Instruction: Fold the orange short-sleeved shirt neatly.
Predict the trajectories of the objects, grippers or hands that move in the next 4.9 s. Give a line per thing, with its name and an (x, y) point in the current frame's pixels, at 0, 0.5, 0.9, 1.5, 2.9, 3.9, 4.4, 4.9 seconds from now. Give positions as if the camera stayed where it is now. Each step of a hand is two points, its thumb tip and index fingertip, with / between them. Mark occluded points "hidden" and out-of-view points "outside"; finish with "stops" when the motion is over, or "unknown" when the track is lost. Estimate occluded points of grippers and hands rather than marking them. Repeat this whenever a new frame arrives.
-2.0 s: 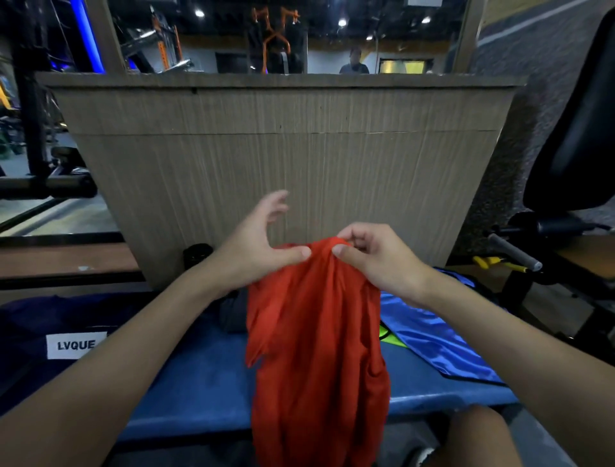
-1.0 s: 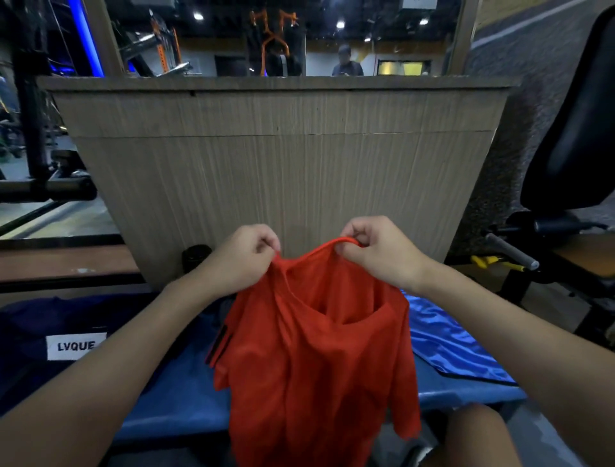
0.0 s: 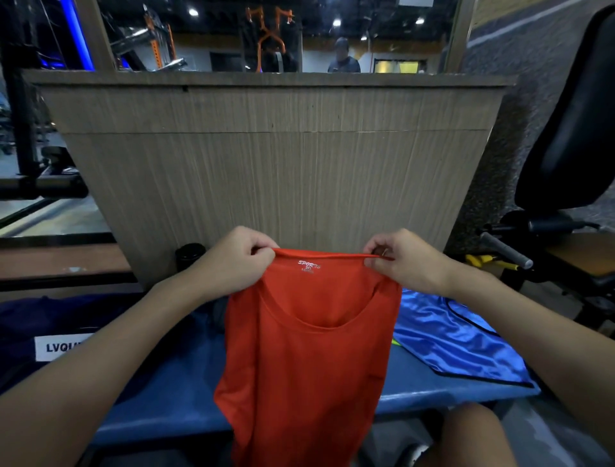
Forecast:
orange short-sleeved shirt: (307, 358) (314, 345) (320, 340) (315, 337) (312, 334) (323, 338) (328, 336) (316, 333)
left hand: (264, 251)/(274, 267) (235, 234)/(249, 246) (241, 233)/(258, 235) (238, 218)/(254, 230) (270, 233)/(248, 260) (321, 218)/(310, 247) (323, 230)/(312, 262) (306, 250)/(327, 246)
right hand: (366, 262)/(364, 262) (398, 240)/(377, 237) (390, 222)/(383, 224) (381, 225)/(376, 233) (390, 214)/(406, 235) (320, 241)/(340, 256) (326, 239)/(336, 249) (341, 246)/(326, 235)

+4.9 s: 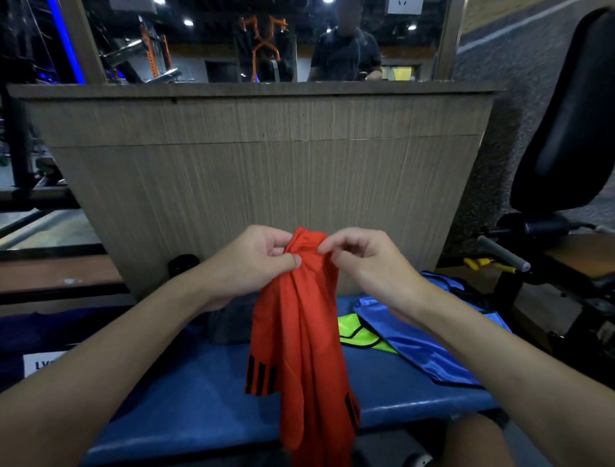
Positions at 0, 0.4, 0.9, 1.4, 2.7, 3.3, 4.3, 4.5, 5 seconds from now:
orange short-sleeved shirt: (307, 349) (310, 354) (329, 344) (331, 346) (374, 323) (368, 344) (357, 346) (343, 351) (343, 350)
left hand: (297, 263)/(318, 257) (301, 276)/(316, 282) (301, 280)/(301, 277) (271, 295)/(279, 293) (375, 263)/(372, 262) (388, 314)/(387, 308) (292, 383)/(287, 382) (281, 355)/(279, 352) (273, 404)/(261, 397)
right hand: (332, 257)/(316, 246) (320, 274)/(325, 275) (327, 240)/(339, 245) (355, 236)/(363, 237) (432, 280)/(436, 283) (411, 313)/(415, 308) (323, 391)/(317, 364) (312, 371)/(311, 348) (292, 391)/(289, 365)

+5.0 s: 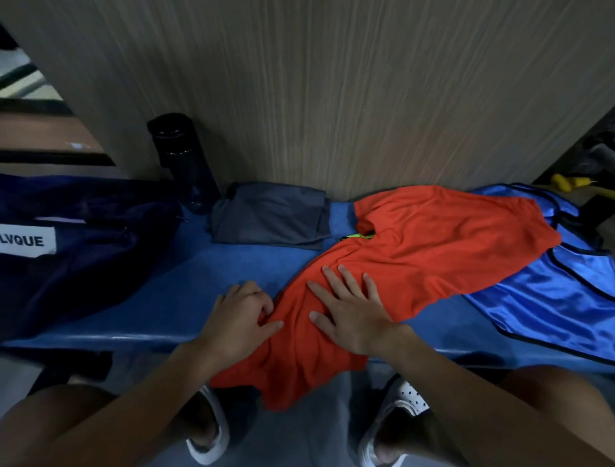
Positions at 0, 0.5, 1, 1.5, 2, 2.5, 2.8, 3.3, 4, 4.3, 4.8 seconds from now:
orange short-sleeved shirt: (384, 274) (368, 275) (357, 279) (340, 277) (333, 284) (343, 282) (324, 282) (316, 278) (339, 283) (329, 283) (320, 285)
left hand: (285, 323)/(271, 312) (263, 291)/(256, 275) (213, 303)/(222, 276) (191, 306)/(185, 294) (183, 310)/(190, 296) (206, 302)/(199, 304) (175, 267)/(174, 270) (180, 264)/(179, 262) (204, 312)/(215, 275) (231, 316)/(234, 278) (244, 316)/(250, 278)
right hand: (310, 313)/(309, 280) (301, 322)/(298, 283) (248, 295)/(246, 267) (215, 286)/(214, 280) (235, 295)/(223, 294) (247, 303)/(236, 304) (212, 274)/(203, 272) (208, 264)/(208, 248) (276, 315)/(286, 281) (293, 300)/(303, 270) (316, 308)/(332, 275)

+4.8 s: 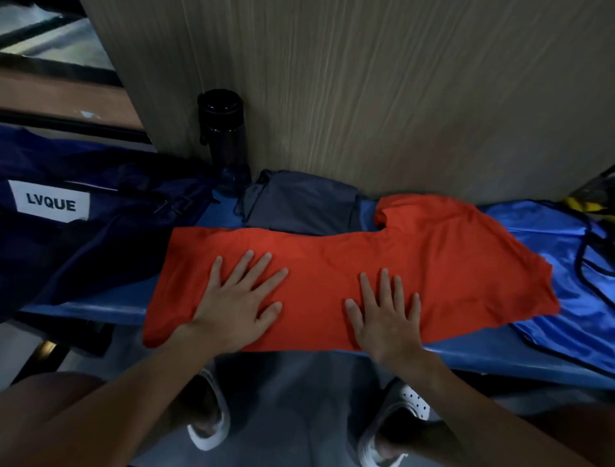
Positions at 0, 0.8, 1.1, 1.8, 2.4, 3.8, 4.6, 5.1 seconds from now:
orange short-sleeved shirt: (356, 279) (354, 290) (355, 296) (366, 291) (373, 283) (371, 288) (374, 291) (371, 296)
left hand: (278, 303)/(283, 266) (343, 257)/(337, 241) (388, 207)/(373, 213) (386, 208)/(383, 188) (387, 210)/(402, 200) (390, 214)/(401, 208) (381, 216)/(391, 215) (385, 209)/(385, 203)
right hand: (352, 302)/(363, 271) (431, 288)/(441, 286) (431, 208)/(441, 198) (435, 202)/(434, 199) (466, 214)/(460, 211) (453, 227)/(445, 222) (473, 207)/(476, 214) (437, 205)/(444, 206)

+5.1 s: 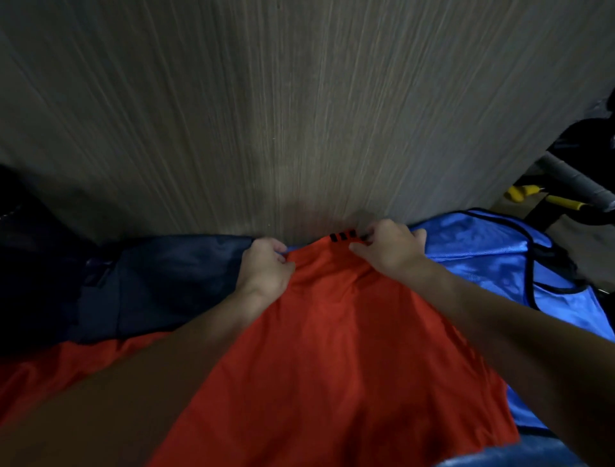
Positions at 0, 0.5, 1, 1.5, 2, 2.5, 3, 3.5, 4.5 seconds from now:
orange short-sleeved shirt: (288, 385) (294, 378) (294, 371) (285, 379) (262, 407) (298, 408) (315, 391) (293, 398) (150, 453)
left hand: (289, 261)/(288, 251) (299, 259)/(285, 260) (295, 249)/(294, 245) (294, 254)/(297, 234) (324, 349)/(330, 341) (447, 317)/(455, 298) (428, 312)/(432, 300) (417, 303)/(420, 296) (267, 369)/(278, 332)
right hand: (353, 240)/(364, 238) (349, 245)/(361, 237) (354, 233)/(358, 221) (379, 230)/(370, 198) (422, 322)/(413, 316) (483, 370)/(498, 365) (474, 404)/(500, 433) (501, 418)/(529, 438) outside

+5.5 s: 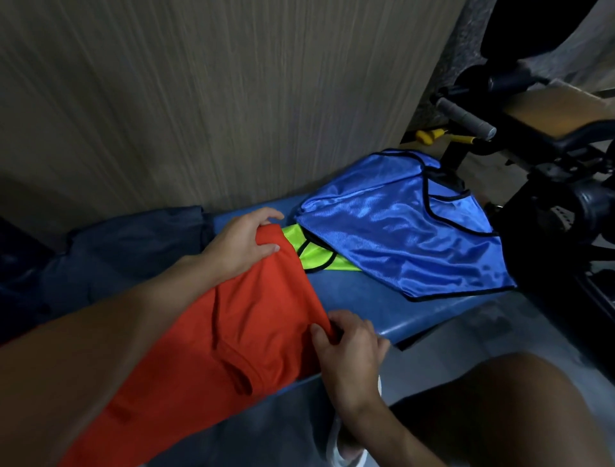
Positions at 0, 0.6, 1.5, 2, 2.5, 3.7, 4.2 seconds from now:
orange short-sleeved shirt: (197, 356) (258, 318) (234, 326) (236, 321) (227, 342) (259, 311) (268, 305)
left hand: (276, 248)/(281, 216) (317, 237)/(316, 196) outside outside outside (192, 380)/(163, 370) (239, 338)/(226, 335)
right hand: (314, 317)/(321, 318) (354, 276)/(368, 250) (50, 364)/(46, 335) (57, 362)/(32, 324) (35, 360)/(23, 351) (192, 250)/(167, 255) (223, 256)/(218, 252)

